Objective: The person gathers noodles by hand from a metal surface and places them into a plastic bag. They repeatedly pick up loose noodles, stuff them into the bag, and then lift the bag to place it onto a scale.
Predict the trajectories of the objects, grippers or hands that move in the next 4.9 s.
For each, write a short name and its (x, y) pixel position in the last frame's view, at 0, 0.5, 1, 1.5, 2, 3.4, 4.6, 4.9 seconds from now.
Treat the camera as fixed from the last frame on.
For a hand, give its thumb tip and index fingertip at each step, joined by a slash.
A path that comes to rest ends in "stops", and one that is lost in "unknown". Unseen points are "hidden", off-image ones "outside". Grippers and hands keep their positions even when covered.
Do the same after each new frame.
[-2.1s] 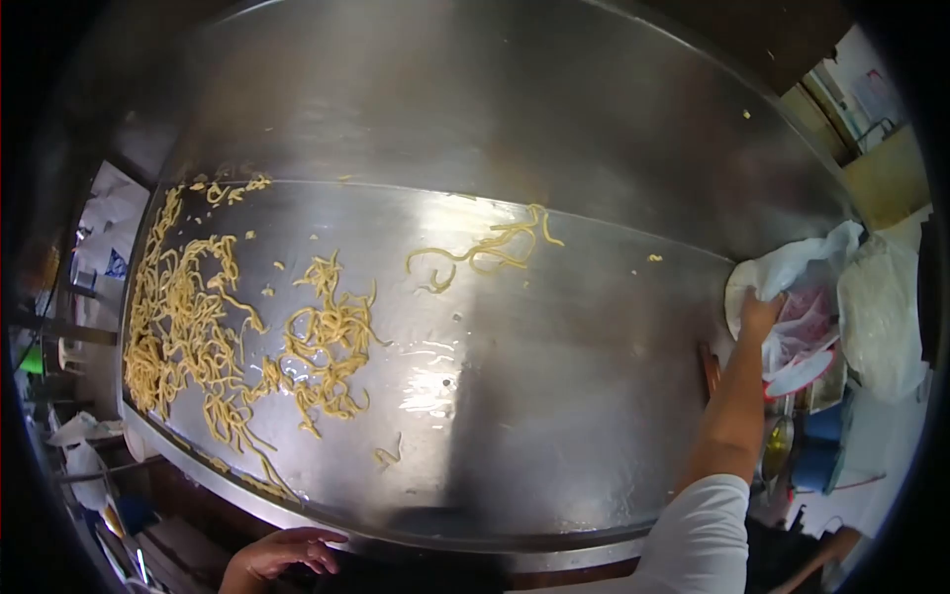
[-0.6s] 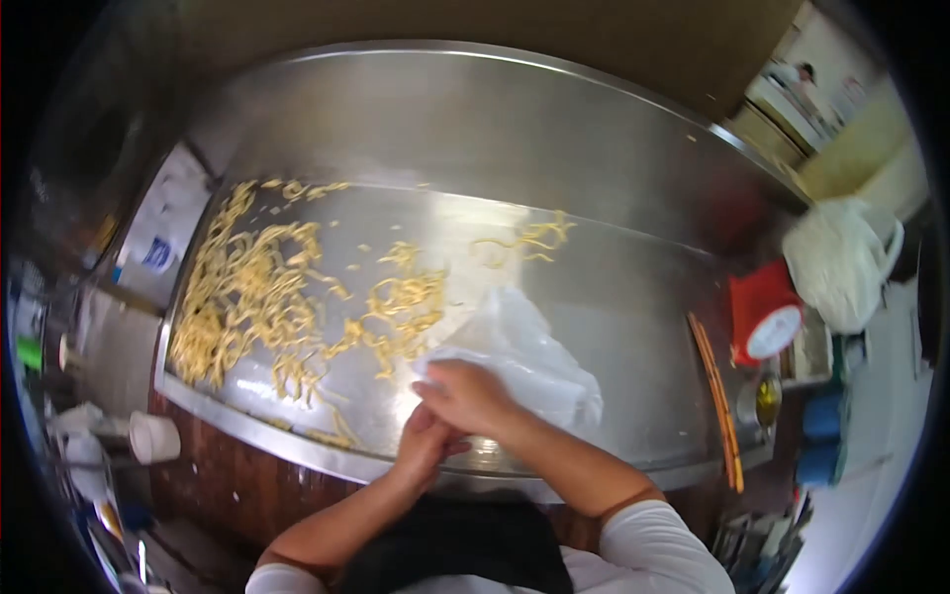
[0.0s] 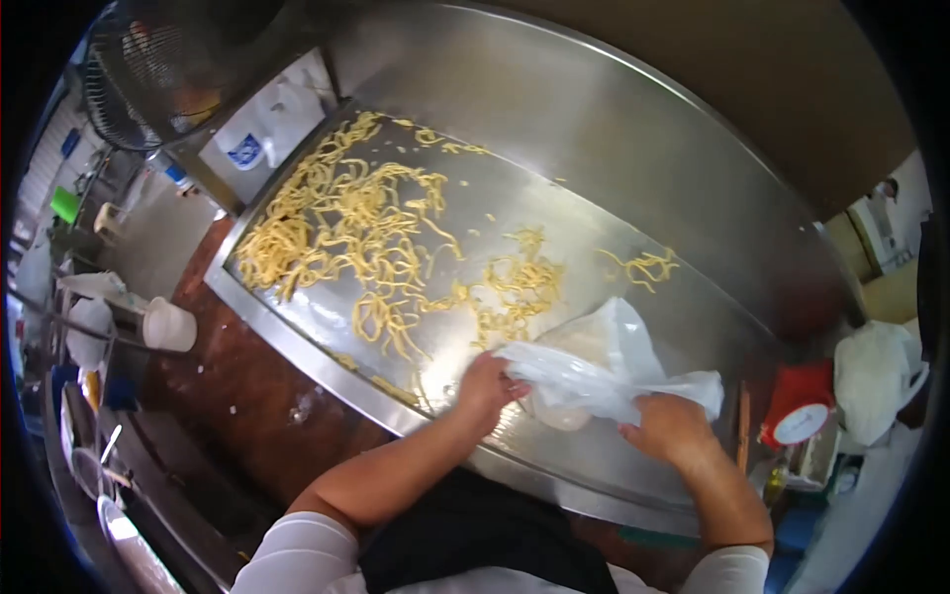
white plastic bag: (597, 368) (564, 383) (567, 387) (567, 387) (569, 397) (514, 428) (429, 414) (413, 407)
small clump of yellow noodles: (644, 267) (644, 267) (639, 265) (653, 294) (671, 339) stops
left hand: (503, 357)/(510, 352) (502, 352)/(478, 331) (471, 428)/(453, 367) (477, 440)/(464, 403) (508, 431)/(502, 404) (452, 454)/(462, 441) (370, 386)/(381, 398) (346, 382)/(364, 391)
right hand: (623, 423)/(640, 403) (637, 399)/(654, 381) (639, 276)/(662, 258) (664, 295)/(667, 296) (587, 303)/(588, 282) (392, 325)/(392, 318) (400, 305)/(386, 265) (370, 244)/(367, 245)

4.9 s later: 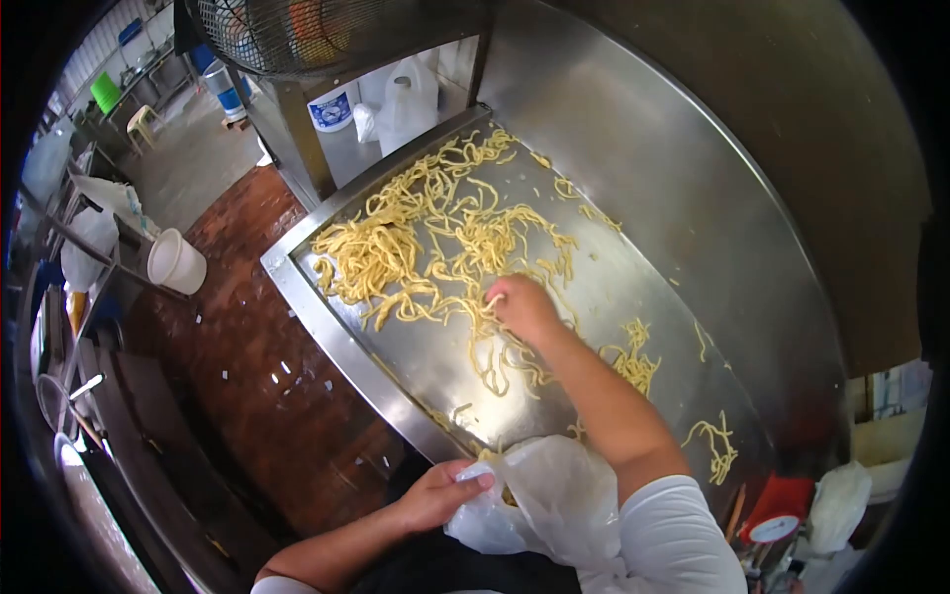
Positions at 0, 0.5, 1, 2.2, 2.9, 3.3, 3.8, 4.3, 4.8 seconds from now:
white plastic bag: (545, 500) (536, 486) (540, 491) (560, 512) (595, 548) (628, 534) (603, 515) (546, 463) (544, 444)
large pile of yellow noodles: (438, 242) (438, 242) (438, 242) (438, 242) (438, 242) (438, 242) (438, 242) (415, 244) (414, 241)
left hand: (486, 474)/(498, 481) (472, 456)/(484, 462) (480, 455)/(490, 458) (552, 509)/(570, 469) (619, 532)/(632, 514) outside (562, 441)/(574, 443) (464, 374)/(473, 375) (434, 304)/(445, 302)
right hand: (499, 299)/(493, 298) (541, 197)/(536, 183) (529, 262)/(530, 253) (584, 536)/(598, 495) (623, 567)/(631, 541) (773, 561)/(780, 540) (607, 408)/(656, 361) (451, 292)/(460, 257) (497, 420)/(499, 415)

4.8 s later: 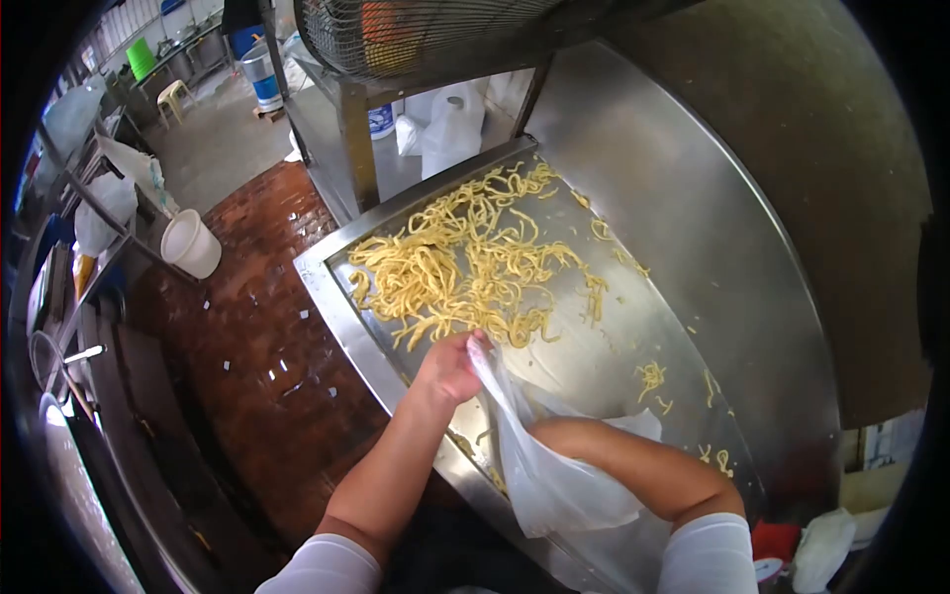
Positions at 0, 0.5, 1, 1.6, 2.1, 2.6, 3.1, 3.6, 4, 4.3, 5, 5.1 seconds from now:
white plastic bag: (564, 475) (511, 469) (544, 467) (545, 443) (504, 422) (544, 450) (527, 440) (530, 462) (642, 496) (600, 495) (647, 501) (629, 472)
large pile of yellow noodles: (460, 267) (456, 252) (482, 297) (511, 299) (506, 294) (520, 349) (521, 396) (513, 422) (561, 448) (557, 472) (627, 501) (593, 470)
left hand: (473, 331)/(484, 331) (426, 375)/(436, 374) (417, 314)/(442, 324) (409, 309)/(444, 328) (400, 302)/(444, 323) (395, 309)/(438, 325) (399, 313)/(440, 328) (444, 313)/(477, 332) (551, 419)/(619, 358) (591, 580)/(657, 410) (512, 386)/(581, 331) (579, 447)/(602, 320)
right hand: (520, 449)/(521, 444) (390, 309)/(394, 255) (492, 411)/(475, 399) (626, 263)/(648, 260) (478, 179)/(490, 174) (496, 382)/(497, 376) (507, 280)/(516, 266) (491, 414)/(501, 387) (519, 470)/(521, 452) (605, 488)/(604, 444) (717, 448)/(707, 419) (693, 428)/(704, 406)

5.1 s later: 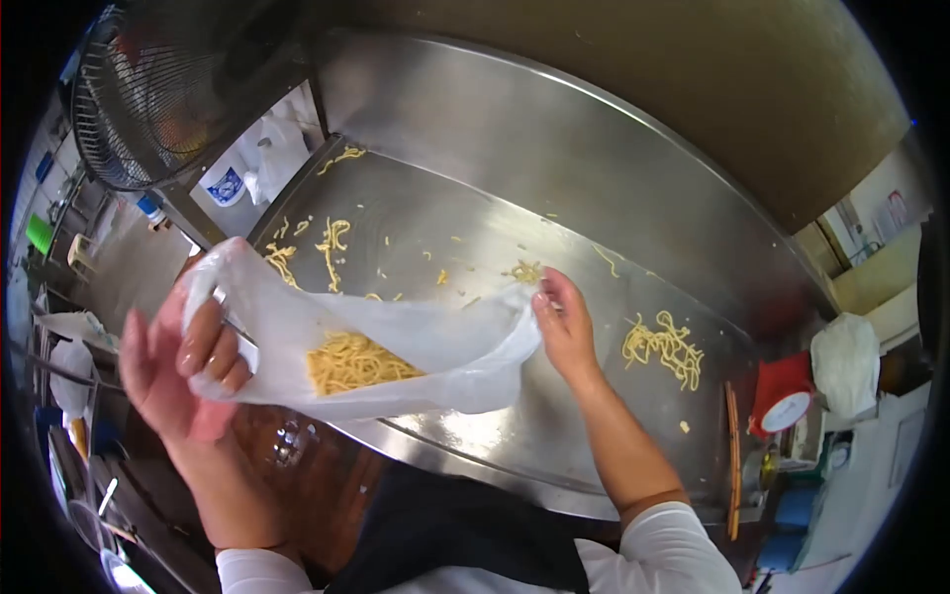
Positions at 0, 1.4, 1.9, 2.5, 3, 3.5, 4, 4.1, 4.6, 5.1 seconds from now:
white plastic bag: (386, 356) (171, 397) (224, 354) (223, 317) (269, 331) (258, 316) (195, 289) (193, 305) (157, 376) (150, 364)
large pile of yellow noodles: (356, 365) (187, 421) (240, 366) (222, 335) (332, 333) (276, 344) (221, 354) (212, 364) (176, 410) (164, 397)
right hand: (532, 299)/(549, 274) (347, 298)/(348, 291) (379, 237)/(387, 242) (381, 254)/(374, 255) (398, 218)/(430, 196) (327, 160)/(335, 159) (232, 321)/(236, 312) (243, 339)/(250, 333) (353, 204)/(368, 194) (301, 369)/(294, 355)

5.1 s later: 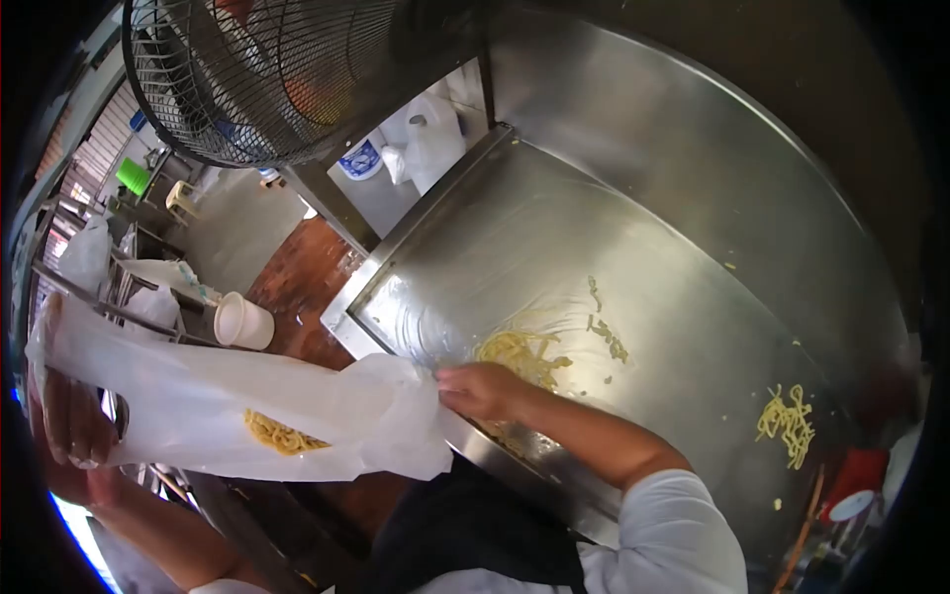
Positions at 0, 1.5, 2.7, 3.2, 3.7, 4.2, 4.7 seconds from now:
white plastic bag: (275, 416) (547, 378) (478, 408) (470, 381) (463, 403) (426, 400) (506, 392)
large pile of yellow noodles: (282, 434) (537, 358) hidden (454, 369) (423, 399) (406, 400) (477, 389)
right hand: (454, 402)/(444, 380) (510, 410)/(500, 399) (541, 447)/(584, 396) (465, 423)/(470, 416) (616, 457)/(618, 479) (466, 354)/(473, 334) (631, 463)/(667, 440)

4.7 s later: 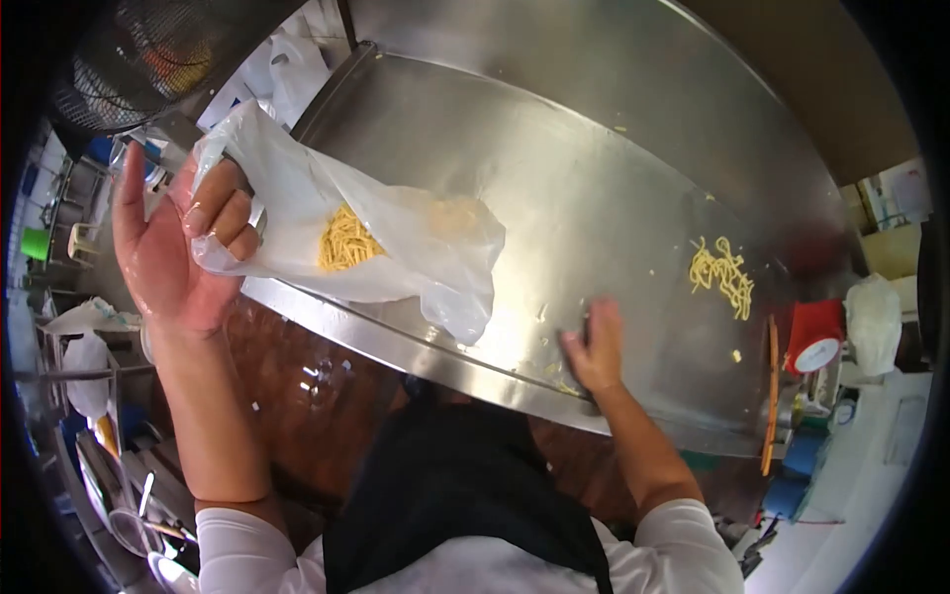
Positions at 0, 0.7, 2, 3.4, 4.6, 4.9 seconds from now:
white plastic bag: (378, 238) (474, 287) (550, 312) (456, 254) (789, 284) (804, 295)
large pile of yellow noodles: (347, 242) (438, 310) (495, 336) hidden hidden hidden
left hand: (136, 149)/(227, 135) (168, 338)/(268, 258) (256, 335)/(359, 248) (404, 244)/(414, 233) (611, 429)/(596, 408) (619, 419)/(603, 396)
right hand: (567, 334)/(596, 302) (673, 404)/(680, 416) (704, 394)/(706, 398) (413, 355)/(418, 333) (803, 262)/(801, 264) (773, 284)/(788, 289)

